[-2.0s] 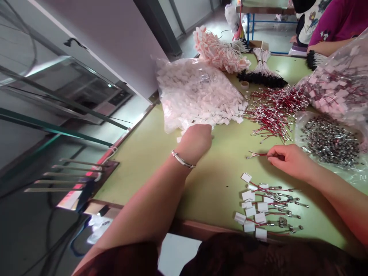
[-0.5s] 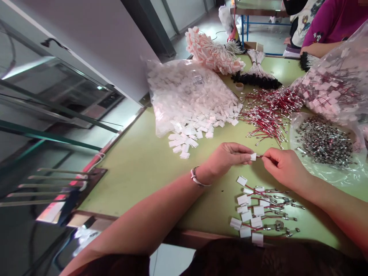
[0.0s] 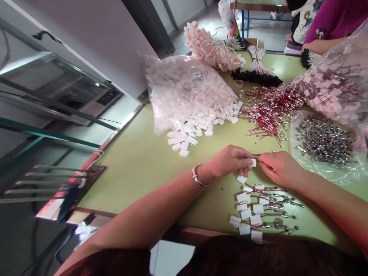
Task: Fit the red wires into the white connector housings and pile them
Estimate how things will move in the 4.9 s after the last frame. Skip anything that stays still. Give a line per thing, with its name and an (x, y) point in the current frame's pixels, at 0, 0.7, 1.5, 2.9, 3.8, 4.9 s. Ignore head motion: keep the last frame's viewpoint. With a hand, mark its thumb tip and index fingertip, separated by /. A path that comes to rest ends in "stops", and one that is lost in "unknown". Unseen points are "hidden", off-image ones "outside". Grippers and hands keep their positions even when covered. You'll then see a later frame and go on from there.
white connector housing: (253, 163) (244, 184) (244, 184) (244, 184) (244, 184) hidden
red wire with fuse: (260, 161) (262, 184) (262, 184) (262, 184) (262, 184) hidden
white connector housing: hidden (210, 132) (243, 147) (243, 190) (243, 190) hidden
red wire with fuse: hidden (255, 155) (263, 151) (257, 180) (257, 180) hidden
white connector housing: hidden hidden hidden (225, 132) (251, 151) (256, 176)
red wire with fuse: hidden hidden hidden (256, 153) (262, 152) (271, 180)
left hand: (257, 165)/(257, 164) (211, 134)/(211, 137) (244, 145)/(245, 145) (224, 133)/(227, 130) (254, 155)/(251, 147) (239, 140)/(238, 146)
right hand: (261, 164)/(262, 170) (256, 155)/(257, 158) (263, 153)/(262, 157) (259, 153)/(259, 155) (266, 152)/(266, 158) (266, 135)/(266, 137)

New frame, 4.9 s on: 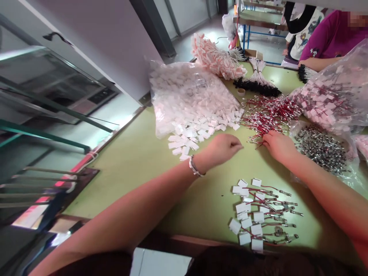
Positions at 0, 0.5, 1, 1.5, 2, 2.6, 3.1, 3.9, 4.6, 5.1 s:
red wire with metal terminals: hidden hidden hidden hidden (263, 128) (274, 149) (262, 170) (261, 174) stops
red wire with metal terminals: hidden hidden hidden hidden hidden hidden hidden (268, 137) (278, 150) (277, 157)
small glass fuse: hidden hidden hidden hidden (295, 143) (287, 147) (279, 168) (280, 178) stops
left hand: (240, 147)/(240, 152) (266, 156)/(265, 144) (266, 152)/(264, 151) (271, 148)/(267, 150) (261, 130)/(261, 132) (273, 151)/(271, 157) (265, 150)/(261, 150) (264, 137)/(260, 145) (272, 153)/(269, 160) (267, 157)/(266, 163)
right hand: (266, 142)/(265, 144) (278, 145)/(272, 146) (296, 149)/(294, 152) (296, 153)/(297, 157) (290, 147)/(289, 149) (280, 153)/(280, 154) (276, 169)/(277, 172) (296, 150)/(297, 154) (278, 156)/(279, 163) (277, 162)/(283, 169)

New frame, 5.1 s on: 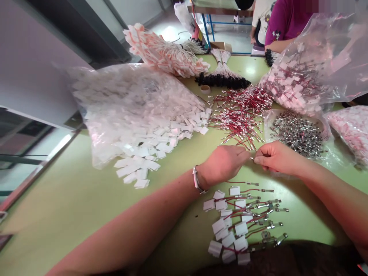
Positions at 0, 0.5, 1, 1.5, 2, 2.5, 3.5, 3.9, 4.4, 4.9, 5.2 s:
red wire with metal terminals: (248, 158) (250, 155) (250, 156) (241, 164) (234, 177) stops
red wire with metal terminals: hidden hidden hidden hidden (239, 129) (248, 144) (248, 154) (249, 159) (234, 174) stops
small glass fuse: (254, 159) (255, 156) (254, 156) (254, 164) (252, 180) stops
small glass fuse: hidden hidden hidden hidden hidden (254, 142) (253, 153) (254, 158) (252, 174) stops
left hand: (243, 158)/(244, 164) (250, 155)/(251, 162) (247, 157)/(247, 162) (250, 150)/(250, 151) (236, 130)/(238, 133) (249, 146)/(249, 153) (247, 154)/(248, 159) (249, 161)/(245, 165) (239, 146)/(235, 145) (237, 148)/(236, 152) (233, 140)/(234, 144)
right hand: (254, 161)/(261, 168) (253, 157)/(256, 163) (254, 158)/(261, 166) (253, 166)/(265, 172) (276, 140)/(276, 141) (256, 147)/(253, 150) (255, 157)/(256, 162) (256, 158)/(263, 166) (277, 141)/(282, 143) (275, 135)/(274, 139) (262, 144)/(257, 147)

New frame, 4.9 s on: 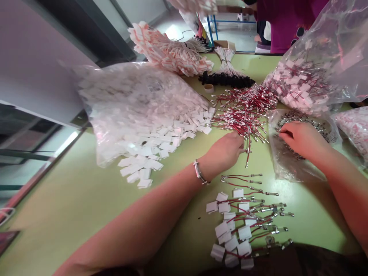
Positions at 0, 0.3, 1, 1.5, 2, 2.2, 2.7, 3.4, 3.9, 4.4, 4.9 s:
red wire with metal terminals: hidden (239, 139) (251, 146) (251, 146) (253, 159) (239, 173) stops
red wire with metal terminals: hidden hidden hidden hidden hidden hidden hidden (244, 134) (253, 143) (253, 150) (241, 170)
small glass fuse: hidden (264, 142) (258, 146) (257, 145) (258, 160) (257, 174) stops
small glass fuse: hidden hidden hidden hidden hidden hidden hidden (270, 139) (259, 142) (258, 150) (257, 170)
left hand: (241, 149)/(240, 152) (238, 140)/(238, 144) (252, 147)/(248, 158) (251, 147)/(248, 157) (253, 154)/(249, 158) (250, 149)/(254, 151) (250, 145)/(252, 149) (246, 137)/(252, 138) (254, 146)/(254, 153) (253, 152)/(249, 157) (252, 153)/(250, 155)
right hand: (280, 135)/(279, 139) (267, 145)/(262, 148) (261, 148)/(255, 150) (261, 148)/(255, 151) (259, 164)/(262, 172) (261, 160)/(267, 169) (283, 142)/(287, 144) (274, 142)/(272, 144) (263, 147)/(259, 148) (262, 154)/(258, 159) (266, 158)/(268, 165)

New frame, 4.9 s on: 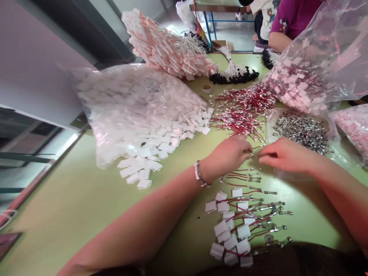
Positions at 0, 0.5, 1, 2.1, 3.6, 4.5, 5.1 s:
small glass fuse: hidden hidden hidden (292, 121) (258, 141) (256, 149) hidden
left hand: (250, 152)/(249, 154) (239, 128)/(239, 131) (253, 145)/(254, 151) (257, 146)/(254, 150) (252, 142)/(253, 149) (253, 151)/(255, 147) (238, 165)/(241, 162)
right hand: (264, 157)/(266, 164) (277, 135)/(279, 135) (274, 135)/(275, 137) (292, 123)/(291, 126) (261, 145)/(259, 148) (258, 153)/(256, 157) (246, 171)/(246, 172)

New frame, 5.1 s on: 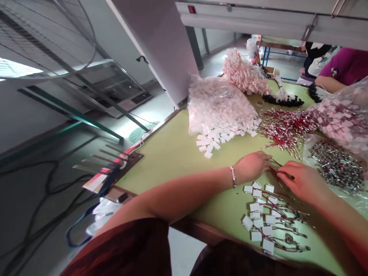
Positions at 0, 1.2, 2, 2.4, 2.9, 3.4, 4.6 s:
white connector housing: hidden (270, 154) (275, 167) (270, 171) (264, 184) stops
left hand: (272, 168)/(273, 167) (272, 152)/(272, 151) (279, 165)/(277, 167) (274, 169)/(272, 171) (253, 166)/(251, 161) (221, 136)/(214, 131) (265, 150)/(267, 147)
right hand: (281, 173)/(278, 176) (285, 160)/(280, 163) (281, 168)/(281, 174) (276, 175)/(279, 182) (270, 189)/(274, 198) (275, 170)/(275, 171) (285, 161)/(282, 165)

